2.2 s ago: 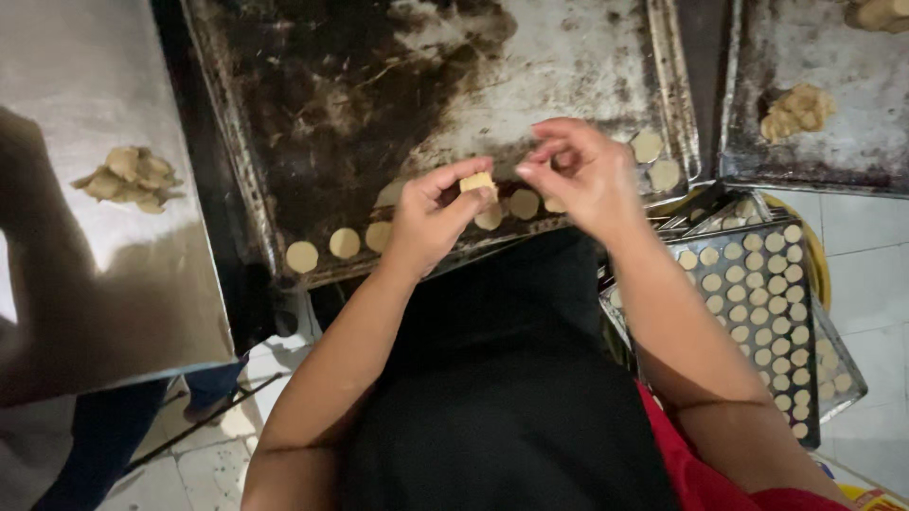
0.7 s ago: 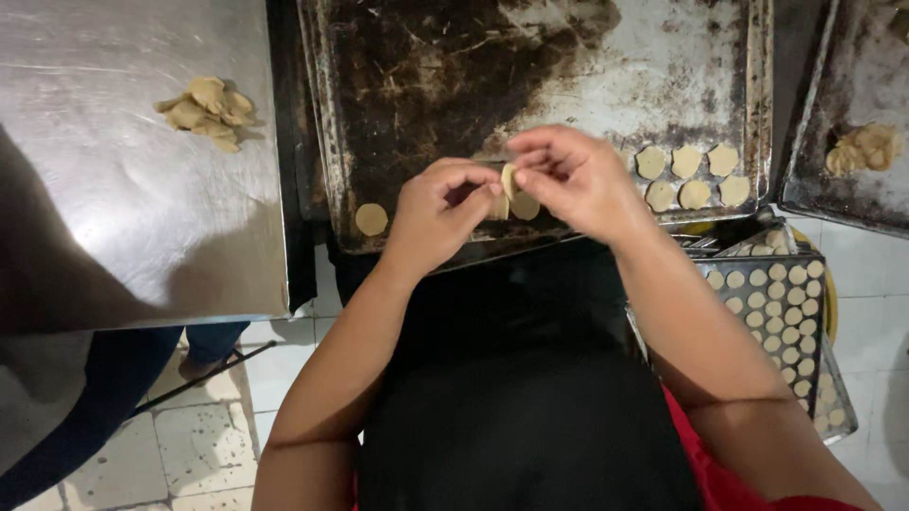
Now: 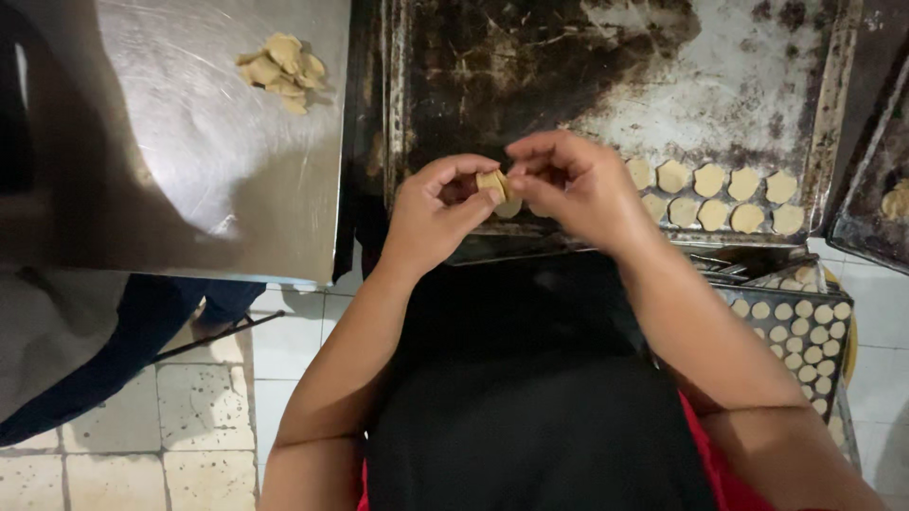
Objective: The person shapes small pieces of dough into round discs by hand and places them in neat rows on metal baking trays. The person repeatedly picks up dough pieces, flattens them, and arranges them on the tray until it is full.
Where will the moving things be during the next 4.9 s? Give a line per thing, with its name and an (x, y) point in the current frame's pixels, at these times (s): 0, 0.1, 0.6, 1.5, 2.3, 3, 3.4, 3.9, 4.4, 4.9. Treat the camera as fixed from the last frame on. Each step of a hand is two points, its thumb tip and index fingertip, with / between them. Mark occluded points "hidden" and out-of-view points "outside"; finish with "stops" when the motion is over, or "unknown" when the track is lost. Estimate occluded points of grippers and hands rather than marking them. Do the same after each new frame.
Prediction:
stack of dough discs: (491, 185) (477, 187) (467, 192) (398, 178) (348, 157) (360, 145) (389, 137) (434, 125) hidden hidden
round dough disc: hidden hidden hidden hidden hidden (392, 121) (387, 111) (382, 98) stops
ragged dough disc: hidden hidden hidden hidden hidden hidden hidden hidden (493, 113) (565, 114)
left hand: (495, 196)/(492, 169) (486, 196)/(483, 172) (466, 191)/(465, 185) (402, 186)/(399, 162) (349, 166)/(341, 142) (363, 145)/(360, 127) (385, 139)/(386, 120) (429, 129)/(435, 108) (443, 132)/(447, 104) (441, 150)/(432, 133)
right hand: (523, 180)/(519, 151) (529, 167)/(528, 137) (526, 165)/(528, 125) (426, 161)/(418, 131) (362, 150)/(350, 117) (395, 118)/(391, 80) (407, 122)/(397, 85) (471, 111)/(475, 72) (508, 111)/(514, 67) (659, 126)/(694, 84)

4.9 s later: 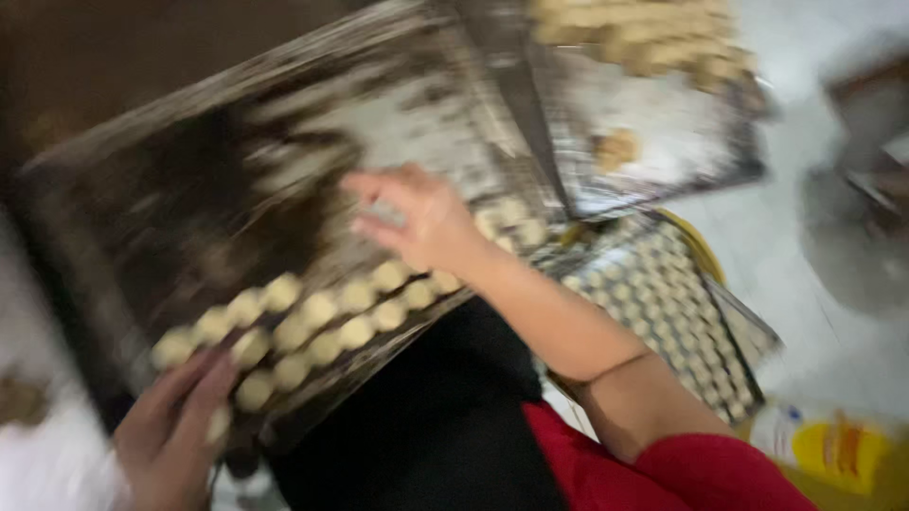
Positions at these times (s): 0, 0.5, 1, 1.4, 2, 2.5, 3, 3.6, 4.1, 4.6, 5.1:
stack of dough discs: hidden (759, 59) (791, 51) (382, 196) (267, 287) (287, 290) (321, 273) (305, 267) (307, 270) (363, 260) (387, 222)
left hand: (225, 362)/(217, 350) (218, 325)/(198, 308) unknown
right hand: (373, 227)/(366, 191) (744, 65)/(799, 24) (759, 64)/(798, 29) (422, 208)/(391, 170) (292, 262)/(275, 241) (325, 260)/(306, 227) (355, 253)/(335, 223) (386, 232)/(349, 222) (383, 226)/(343, 198) (409, 208)/(396, 160) (416, 216)/(406, 180)

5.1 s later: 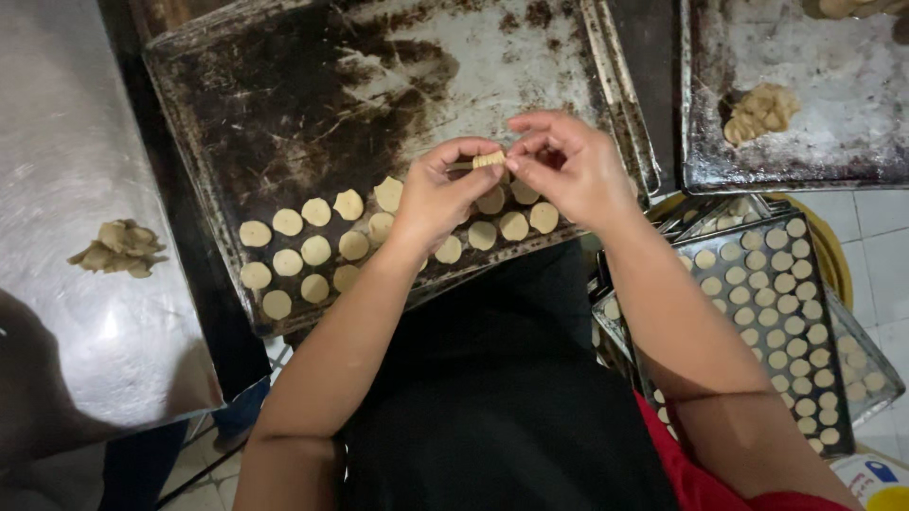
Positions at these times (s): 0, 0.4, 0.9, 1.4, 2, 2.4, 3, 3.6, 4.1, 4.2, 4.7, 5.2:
stack of dough discs: (489, 160) (507, 159) (558, 138) (531, 132) (471, 141) (448, 150) (418, 164) (429, 168) (413, 165) (408, 159) (385, 168) (350, 169)
left hand: (494, 172)/(495, 152) (512, 163)/(517, 144) (559, 148)/(567, 122) (532, 136)/(536, 118) (471, 144)/(477, 128) (448, 152)/(454, 135) (412, 155)/(420, 141) (423, 165)/(428, 150) (407, 157)/(414, 145) (399, 156)/(406, 144) (377, 169)/(380, 153) (348, 172)/(337, 146)
right hand: (519, 160)/(520, 121) (548, 153)/(552, 111) (599, 136)/(613, 99) (576, 115)/(591, 78) (524, 124)/(524, 88) (491, 130)/(491, 94) (457, 134)/(457, 103) (455, 146)/(432, 114) (466, 128)/(459, 91) (453, 132)/(440, 101) (403, 151)/(396, 122) (393, 144)/(381, 108)

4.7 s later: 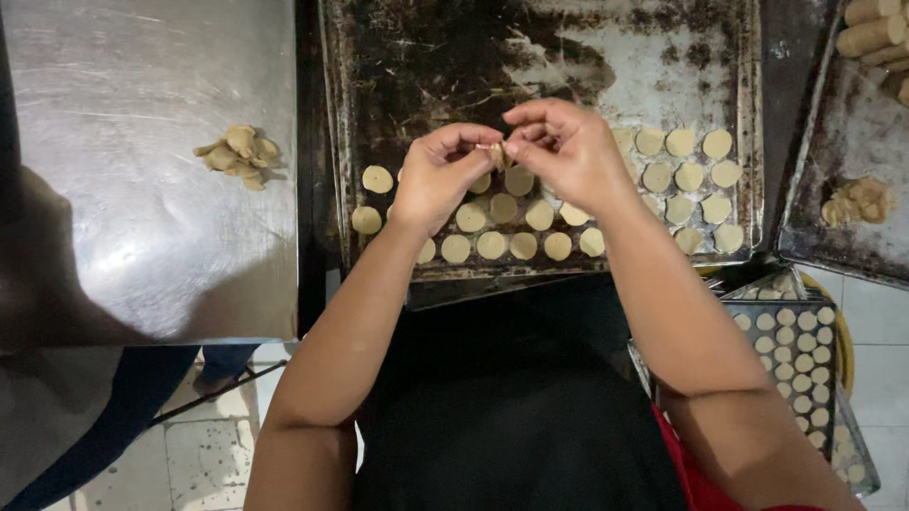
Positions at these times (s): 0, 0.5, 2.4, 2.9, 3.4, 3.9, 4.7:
stack of dough discs: (496, 155) (466, 147) hidden hidden hidden hidden hidden
stack of dough discs: hidden hidden outside outside (424, 125) (400, 134) (332, 140)
left hand: (489, 154)/(495, 140) (464, 149)/(460, 123) (369, 185)/(360, 162) (429, 153)/(436, 116) (431, 134)/(427, 101) (398, 131)/(403, 117) (341, 147)/(334, 119)
right hand: (519, 143)/(520, 115) (511, 135)/(510, 99) outside outside (498, 116)/(493, 77) (428, 125)/(420, 92) (371, 127)/(365, 90)

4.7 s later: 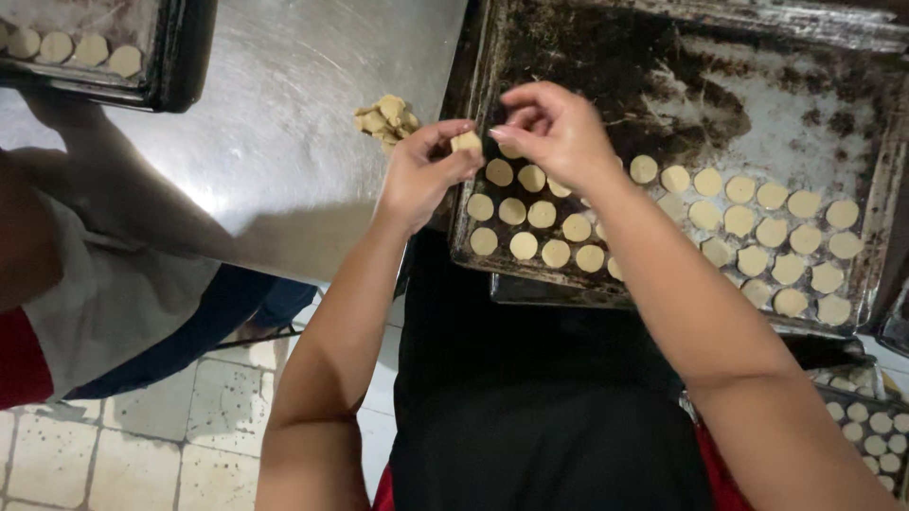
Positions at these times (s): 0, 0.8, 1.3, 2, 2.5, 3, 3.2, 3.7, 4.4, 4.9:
stack of dough discs: (466, 145) (461, 133) (503, 117) (563, 126) (615, 128) (647, 135) (659, 143) (707, 150) hidden hidden
left hand: (474, 152)/(471, 127) (468, 137)/(467, 115) (508, 118)/(512, 105) (559, 123)/(570, 110) (616, 126)/(622, 115) (644, 133)/(649, 124) (656, 133)/(665, 126) (701, 144)/(712, 134) (731, 135)/(738, 129) (666, 153)/(671, 148)
right hand: (503, 140)/(505, 107) (514, 107)/(518, 74) (541, 110)/(543, 76) (598, 120)/(610, 91) (641, 126)/(646, 103) (671, 136)/(681, 111) (705, 143)/(724, 114) (733, 153)/(746, 123) (803, 164)/(844, 127) outside

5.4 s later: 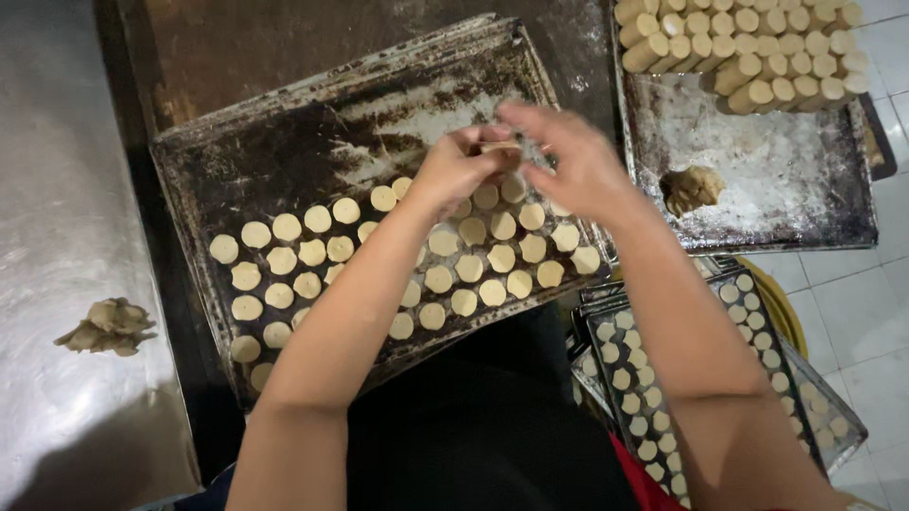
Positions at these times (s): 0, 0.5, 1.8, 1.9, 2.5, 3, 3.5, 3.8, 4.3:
stack of dough discs: (497, 149) (486, 157) (479, 171) (488, 178) (488, 175) (507, 159) (468, 132) (454, 139) (422, 146)
left hand: (510, 158)/(509, 138) (490, 159)/(493, 147) (486, 159)/(487, 157) (497, 162)/(497, 164) (494, 158)/(494, 160) (503, 143)/(510, 139) (471, 140)/(470, 124) (450, 140)/(451, 128) (418, 144)/(422, 134)
right hand: (535, 158)/(523, 102) (513, 154)/(514, 113) (528, 155)/(516, 117) (521, 154)/(517, 110) (521, 152)/(526, 107) (528, 137)/(524, 101) (496, 126)/(496, 101) (485, 132)/(480, 99) (443, 139)/(439, 106)

